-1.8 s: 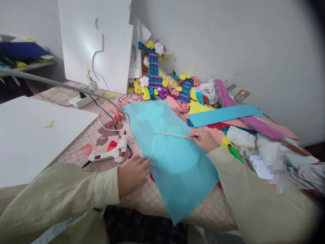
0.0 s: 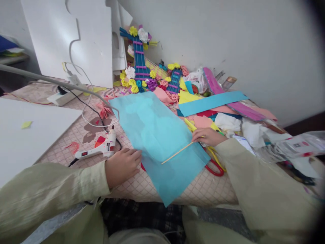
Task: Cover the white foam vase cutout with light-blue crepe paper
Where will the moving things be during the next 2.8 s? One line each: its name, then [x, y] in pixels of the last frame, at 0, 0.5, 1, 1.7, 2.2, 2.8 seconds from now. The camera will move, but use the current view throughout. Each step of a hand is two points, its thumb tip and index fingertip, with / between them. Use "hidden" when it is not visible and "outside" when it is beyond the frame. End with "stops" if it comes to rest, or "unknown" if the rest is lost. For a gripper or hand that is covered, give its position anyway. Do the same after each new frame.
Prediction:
thin wooden stick: [179, 152] [189, 148] [215, 132] hidden hidden hidden
right hand: [195, 140]/[194, 144] [201, 140]/[200, 143] [226, 133]/[223, 134] [216, 146]/[212, 146] [159, 143]/[164, 129] [172, 157]/[171, 139]

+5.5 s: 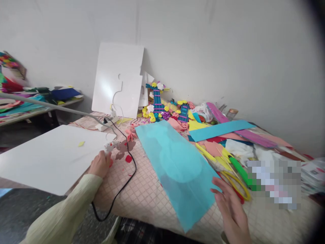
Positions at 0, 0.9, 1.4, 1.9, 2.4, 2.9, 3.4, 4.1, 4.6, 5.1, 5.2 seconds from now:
light-blue crepe paper on foam vase cutout: [175, 163] [175, 163] [175, 163] [175, 165] [189, 162] [187, 162] [182, 167] [187, 181] [188, 186] [182, 153] [183, 144]
white hot glue gun: [109, 148] [115, 155] [120, 160] stops
right hand: [219, 196]/[218, 182] [233, 192]/[230, 181] unknown

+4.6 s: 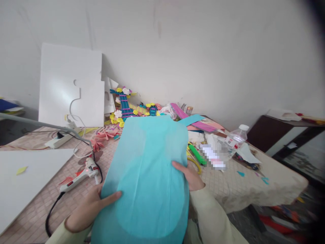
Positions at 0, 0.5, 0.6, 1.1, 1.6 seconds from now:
light-blue crepe paper on foam vase cutout: [150, 178] [147, 152] [148, 143] [147, 150] [147, 150]
red and yellow scissors: [193, 161] [193, 161] [193, 161] [193, 161] [189, 169]
left hand: [123, 193]/[122, 195] [88, 197]/[85, 188] [125, 199]/[125, 190] [148, 171]/[149, 168] [146, 165]/[146, 162]
right hand: [175, 162]/[173, 156] [174, 145]/[176, 143] [167, 146]/[168, 143] [172, 167]/[170, 167] [194, 172]/[195, 169]

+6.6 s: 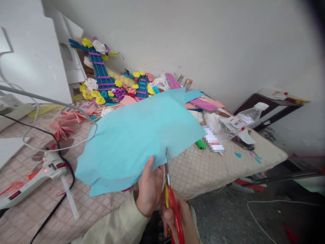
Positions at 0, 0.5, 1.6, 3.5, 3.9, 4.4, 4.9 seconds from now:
light-blue crepe paper on foam vase cutout: [141, 138] [142, 139] [143, 141] [150, 140] [152, 140] [154, 141] [157, 140]
red and yellow scissors: [170, 193] [171, 193] [174, 192] [177, 190] [178, 191] [180, 191] [181, 191]
left hand: [150, 156]/[150, 143] [151, 156]/[147, 144] [155, 162]/[162, 150] [153, 165]/[150, 151] [154, 166]/[151, 152] [153, 168]/[149, 154] [154, 167]/[148, 153]
right hand: [169, 211]/[161, 207] [173, 214]/[165, 208] [172, 208]/[167, 204] [178, 207]/[170, 202] [177, 205]/[171, 203] [183, 207]/[173, 203] [184, 208]/[174, 205]

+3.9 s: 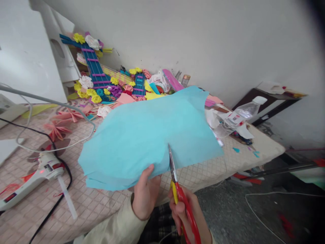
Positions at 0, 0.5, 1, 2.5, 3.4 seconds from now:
left hand: [151, 163]/[149, 149] [151, 165]/[147, 152] [151, 165]/[145, 150] [155, 167]/[151, 154] [158, 167]/[154, 154]
right hand: [176, 202]/[170, 200] [182, 203]/[172, 199] [183, 204]/[173, 201] [181, 201]/[171, 204] [177, 197]/[169, 201]

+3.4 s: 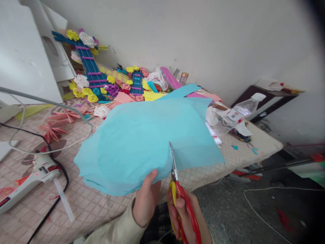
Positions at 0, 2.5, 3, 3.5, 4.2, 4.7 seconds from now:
light-blue crepe paper on foam vase cutout: [150, 140] [158, 123] [168, 123] [171, 122] [144, 128] [141, 129]
red and yellow scissors: [177, 186] [207, 160] stops
left hand: [155, 167]/[152, 154] [144, 153]/[145, 138] [148, 171]/[151, 157] [145, 174]/[148, 164] [150, 158]/[153, 145] [154, 161]/[147, 146]
right hand: [175, 197]/[168, 201] [182, 142]/[182, 129] [185, 138]/[182, 133] [188, 134]/[193, 123] [184, 155]/[174, 154] [171, 149]/[171, 136]

